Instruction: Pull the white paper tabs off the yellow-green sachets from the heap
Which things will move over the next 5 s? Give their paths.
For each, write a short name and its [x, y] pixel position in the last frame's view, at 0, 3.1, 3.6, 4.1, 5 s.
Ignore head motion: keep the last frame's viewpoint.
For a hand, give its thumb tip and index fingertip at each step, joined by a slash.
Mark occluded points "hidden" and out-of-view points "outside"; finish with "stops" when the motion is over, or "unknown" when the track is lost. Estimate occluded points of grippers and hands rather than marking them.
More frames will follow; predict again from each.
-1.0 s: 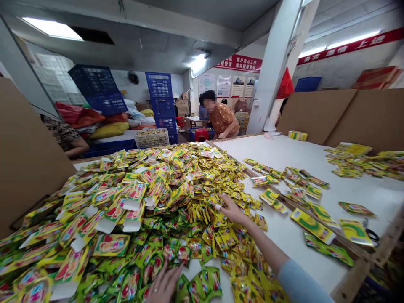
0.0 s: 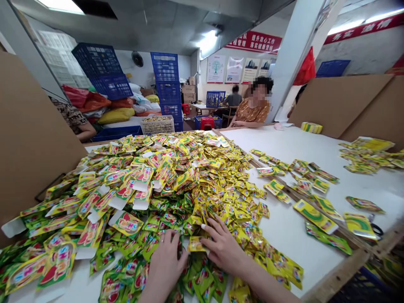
small yellow-green carton: hidden [253, 162] [252, 142] hidden hidden
bunch of yellow and green sachets: hidden hidden hidden [188, 218] [189, 234]
right hand: [208, 251]/[201, 243] [254, 160]/[251, 157] [249, 141]/[247, 139] [192, 224]/[188, 221] [194, 240]/[189, 228]

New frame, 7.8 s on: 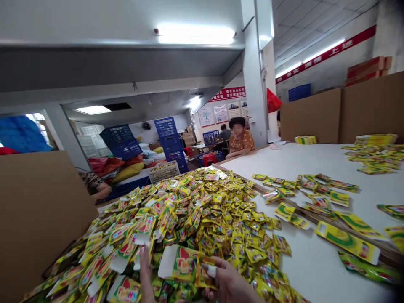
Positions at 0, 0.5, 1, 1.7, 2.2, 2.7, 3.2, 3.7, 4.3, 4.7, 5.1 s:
bunch of yellow and green sachets: [205, 272] outside outside hidden hidden hidden hidden hidden hidden hidden hidden
small yellow-green carton: [179, 263] outside outside hidden hidden hidden hidden hidden hidden hidden hidden
small yellow-green carton: hidden hidden hidden hidden hidden hidden [140, 256] outside outside outside [276, 222]
left hand: [179, 285]/[156, 249] outside outside outside outside outside [145, 266]/[137, 247] unknown
right hand: [202, 271]/[199, 267] outside outside [265, 294]/[256, 272] outside outside outside outside outside outside [286, 267]/[275, 248]

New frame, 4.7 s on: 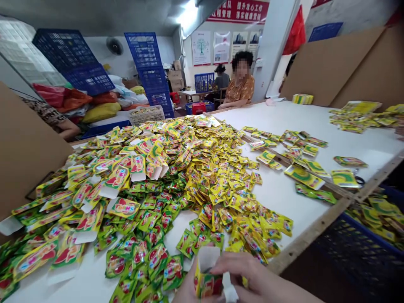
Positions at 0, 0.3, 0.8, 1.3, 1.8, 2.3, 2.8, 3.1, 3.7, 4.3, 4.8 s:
small yellow-green carton: [210, 278] [271, 159] hidden hidden hidden hidden hidden hidden hidden hidden hidden
bunch of yellow and green sachets: hidden hidden [216, 213] [195, 233] [218, 229] [185, 236] [187, 263] [208, 228] [191, 257] hidden hidden
small yellow-green carton: hidden hidden hidden [151, 167] [153, 170] [174, 195] [176, 238] [171, 246] [184, 270] [211, 283] hidden
left hand: [227, 302]/[218, 248] [189, 240]/[188, 229] [181, 234]/[182, 245] [189, 233]/[196, 233] [154, 174]/[154, 163] [161, 198]/[162, 200] [175, 232]/[178, 223] [182, 245]/[184, 237] [206, 281]/[200, 268] outside/[215, 240] [196, 235]/[191, 227]
right hand: [230, 293]/[207, 291] [268, 190]/[262, 178] [222, 212]/[219, 214] [193, 234]/[192, 218] [214, 231]/[214, 231] [200, 240]/[184, 231] [199, 262]/[180, 263] [206, 236]/[201, 233] [209, 255]/[189, 259] [237, 260]/[225, 271] [209, 228]/[202, 215]

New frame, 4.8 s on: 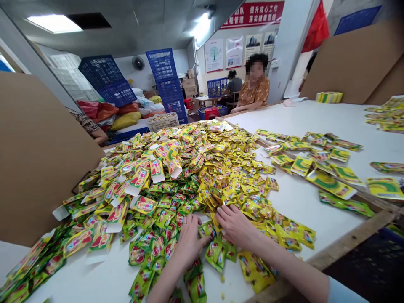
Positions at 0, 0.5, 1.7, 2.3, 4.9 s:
bunch of yellow and green sachets: [217, 221] [209, 222] [242, 213] [216, 248] hidden
small yellow-green carton: hidden hidden [174, 206] [208, 260] hidden
left hand: [209, 235]/[204, 228] [202, 224]/[208, 235] [171, 194]/[179, 192] [229, 273]/[203, 221] unknown
right hand: [221, 231]/[214, 217] [209, 240]/[203, 229] [242, 216]/[237, 212] [231, 249]/[212, 250] [335, 156]/[329, 147]

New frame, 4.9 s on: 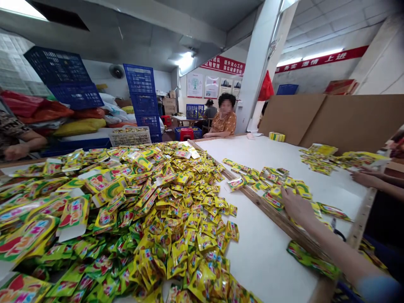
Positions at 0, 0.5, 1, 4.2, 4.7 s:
right hand: [284, 198]/[278, 188] [235, 182]/[232, 174] [175, 195]/[175, 190] [92, 195]/[97, 184] unknown

